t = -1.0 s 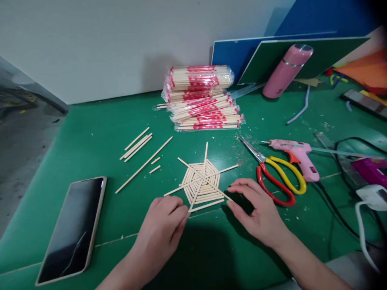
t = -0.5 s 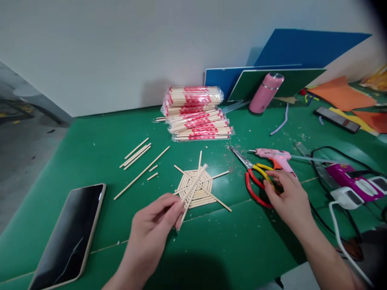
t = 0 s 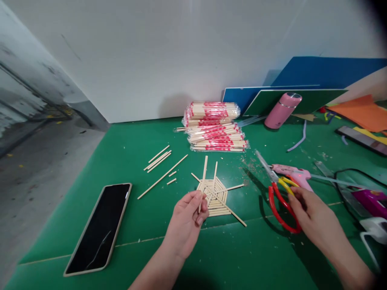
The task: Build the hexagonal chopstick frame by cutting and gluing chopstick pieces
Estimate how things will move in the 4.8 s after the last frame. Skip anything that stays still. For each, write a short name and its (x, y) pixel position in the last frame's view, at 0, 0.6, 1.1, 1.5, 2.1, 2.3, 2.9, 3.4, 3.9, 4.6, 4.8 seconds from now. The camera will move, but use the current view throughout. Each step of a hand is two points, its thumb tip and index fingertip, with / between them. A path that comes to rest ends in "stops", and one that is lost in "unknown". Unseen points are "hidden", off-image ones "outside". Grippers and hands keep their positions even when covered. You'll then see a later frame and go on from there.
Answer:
scissors with red and yellow handles: (277, 184) (243, 216) (237, 220) (237, 220) (242, 225) (245, 228) (243, 229) (245, 231) (244, 229) stops
wooden chopstick: (203, 184) (199, 185) (208, 190) (211, 191) (221, 201) (225, 203) (225, 202) (229, 206) (230, 204) (225, 201) (227, 204)
left hand: (203, 195)/(204, 200) (198, 194)/(199, 199) (202, 200)/(204, 202) (206, 202)/(207, 203) (214, 210)/(215, 214) (215, 212)/(218, 223) (213, 213)/(219, 221) (215, 217)/(219, 231) (215, 217)/(221, 225) (214, 214)/(220, 220) (217, 214)/(221, 226)
right hand: (289, 197)/(288, 193) (254, 251)/(247, 207) (249, 255)/(238, 212) (248, 245)/(238, 211) (241, 253)/(240, 226) (244, 243)/(243, 231) (243, 241)/(244, 236) (240, 246)/(245, 234) (238, 244)/(244, 231) (239, 241)/(244, 229) (238, 246)/(244, 226)

